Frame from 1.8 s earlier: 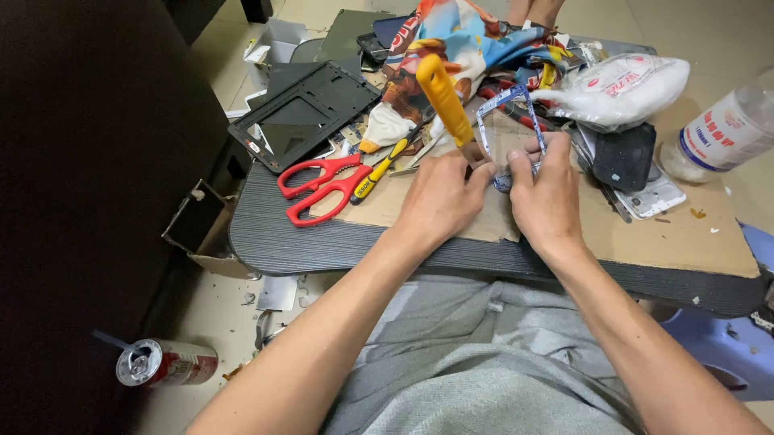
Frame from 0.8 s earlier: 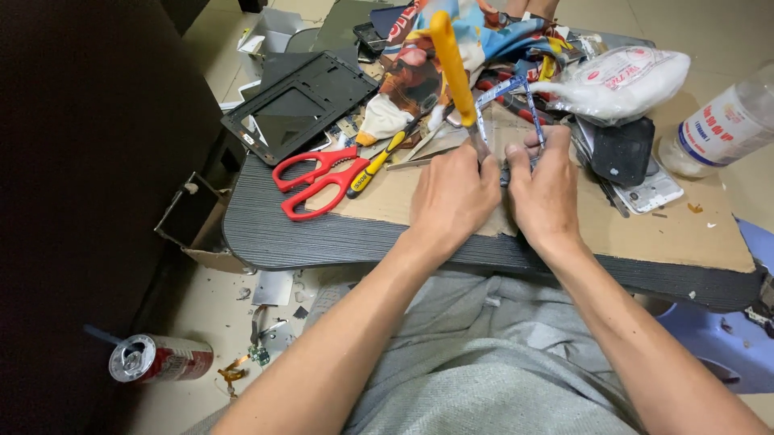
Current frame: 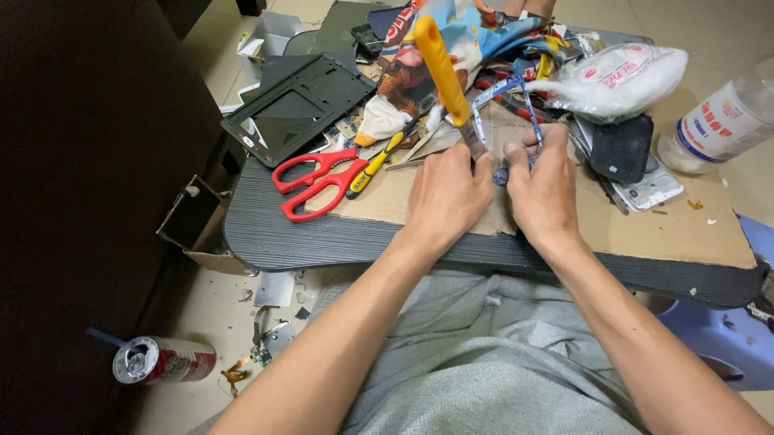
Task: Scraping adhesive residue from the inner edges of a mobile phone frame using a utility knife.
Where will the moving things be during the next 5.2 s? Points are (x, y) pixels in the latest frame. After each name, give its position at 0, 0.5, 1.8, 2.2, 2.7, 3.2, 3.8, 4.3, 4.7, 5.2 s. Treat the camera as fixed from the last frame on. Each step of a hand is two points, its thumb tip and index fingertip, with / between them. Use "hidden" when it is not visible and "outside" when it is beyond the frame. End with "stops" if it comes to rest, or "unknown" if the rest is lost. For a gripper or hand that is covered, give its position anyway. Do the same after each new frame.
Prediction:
yellow-handled knife: (449, 87) (441, 89) (440, 79) (418, 100) (435, 106) (436, 116) (435, 126) (439, 127) (432, 125) (434, 123)
blue phone frame: (508, 124) (508, 124) (505, 123) (495, 125) (493, 121) (486, 129) stops
left hand: (484, 159)/(473, 178) (486, 153)/(475, 175) (484, 155)/(471, 176) (483, 142)/(475, 168) (486, 151)/(478, 177) (475, 156)/(467, 182) stops
right hand: (515, 144)/(526, 139) (518, 143)/(528, 137) (513, 144)/(526, 139) (506, 144)/(517, 136) (500, 145)/(515, 141) (498, 171)/(510, 177) stops

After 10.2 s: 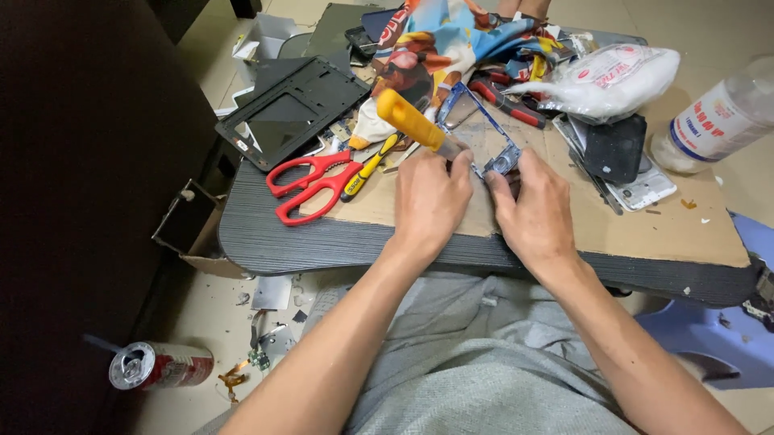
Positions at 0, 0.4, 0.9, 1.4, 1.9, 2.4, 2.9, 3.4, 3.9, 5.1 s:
yellow-handled knife: (420, 127) (414, 116) (419, 116) (421, 129) (423, 131) (388, 129) (386, 131) (406, 127) (410, 126) (430, 124)
blue phone frame: (478, 130) (477, 131) (478, 131) (478, 131) (479, 131) (470, 150) (488, 127) (484, 132) (488, 135) (504, 135)
left hand: (469, 155)/(454, 181) (472, 152)/(457, 172) (477, 161)/(463, 182) (472, 153)/(458, 181) (464, 158)/(462, 167) (452, 153)/(447, 183) (463, 141)/(459, 170) (477, 160)/(470, 165) (478, 157)/(469, 171) (484, 154)/(486, 156)
right hand: (493, 174)/(508, 183) (491, 176)/(508, 183) (493, 175)/(506, 183) (492, 176)/(506, 180) (493, 176)/(507, 182) (504, 181)/(502, 170) (510, 169)/(514, 166) (515, 166)/(527, 154) (505, 155)/(532, 147) (511, 170)/(527, 129)

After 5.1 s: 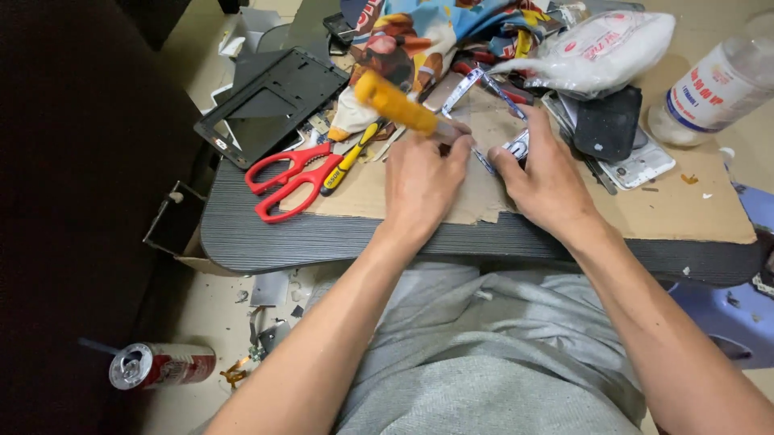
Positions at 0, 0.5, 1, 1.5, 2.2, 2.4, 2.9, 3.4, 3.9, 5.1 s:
yellow-handled knife: (408, 111) (369, 128) (362, 119) (354, 109) stops
blue phone frame: (489, 118) (494, 122) (526, 108) (529, 113) (512, 112) (505, 118) (503, 121) (498, 128) stops
left hand: (467, 139)/(470, 141) (443, 123)/(454, 154) (451, 139)/(426, 128) (421, 147)/(417, 128) (431, 120)/(415, 143) (422, 120)/(441, 127) (471, 162)/(466, 162) (473, 154)/(463, 157) (478, 158)/(467, 163) (476, 164)/(471, 169)
right hand: (497, 154)/(512, 111) (511, 145)/(520, 117) (538, 136)/(551, 114) (543, 137)/(553, 122) (531, 134)/(543, 128) (517, 142)/(534, 131) (526, 131)/(531, 121) (520, 134)/(529, 123) (520, 135)/(530, 114) (519, 136)/(530, 115)

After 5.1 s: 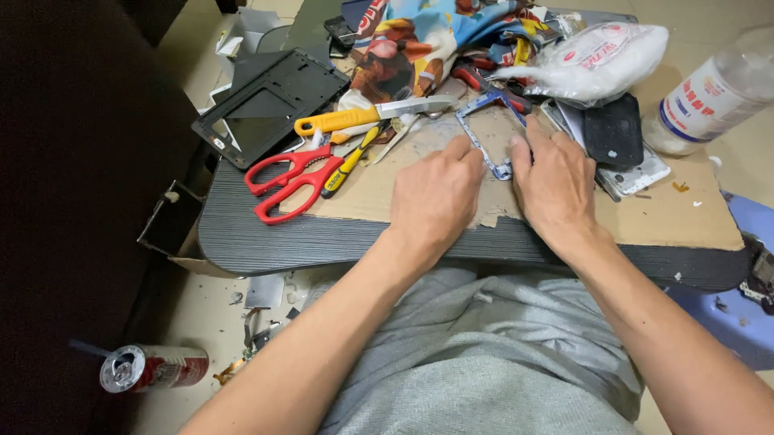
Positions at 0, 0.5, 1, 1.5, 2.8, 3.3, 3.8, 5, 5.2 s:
blue phone frame: (495, 133) (494, 134) (505, 134) (523, 117) (511, 117) (513, 125) (521, 133) (512, 127) (512, 126)
colorful printed cloth: (422, 41) (422, 41) (422, 41) (469, 7) (464, 163) (468, 174) (463, 173) stops
left hand: (475, 167)/(470, 172) (476, 167)/(466, 171) (470, 95)/(430, 78) (464, 26)/(461, 17) (401, 139)/(382, 104) (466, 146)/(463, 152) (486, 175)/(481, 169) (489, 171)/(481, 171) (491, 167)/(476, 172)
right hand: (516, 139)/(527, 119) (517, 138)/(527, 119) (536, 134)/(538, 137) (550, 126)/(562, 129) (544, 130)/(590, 149) (513, 156)/(542, 134) (534, 140)/(544, 132) (520, 144)/(537, 101) (522, 143)/(537, 100)

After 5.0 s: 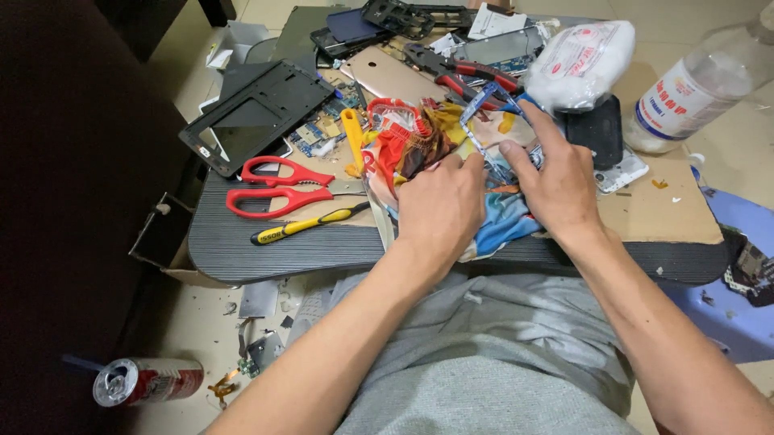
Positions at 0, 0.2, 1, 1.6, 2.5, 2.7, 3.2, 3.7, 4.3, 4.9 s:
blue phone frame: (498, 129) (498, 128) (496, 127) (498, 127) (496, 139) (496, 139) (494, 140) stops
left hand: (478, 172)/(470, 173) (480, 169)/(465, 174) (468, 173)/(469, 175) (474, 177)/(474, 178) (471, 179)/(458, 169) (473, 180)/(457, 169) (471, 177)/(456, 166) (471, 170)/(455, 170) stops
right hand: (506, 145)/(522, 104) (509, 144)/(521, 103) (505, 146)/(516, 101) (504, 143)/(518, 98) (522, 146)/(527, 119) (521, 147)/(526, 123) (523, 150)/(524, 122) (524, 151)/(520, 122) stops

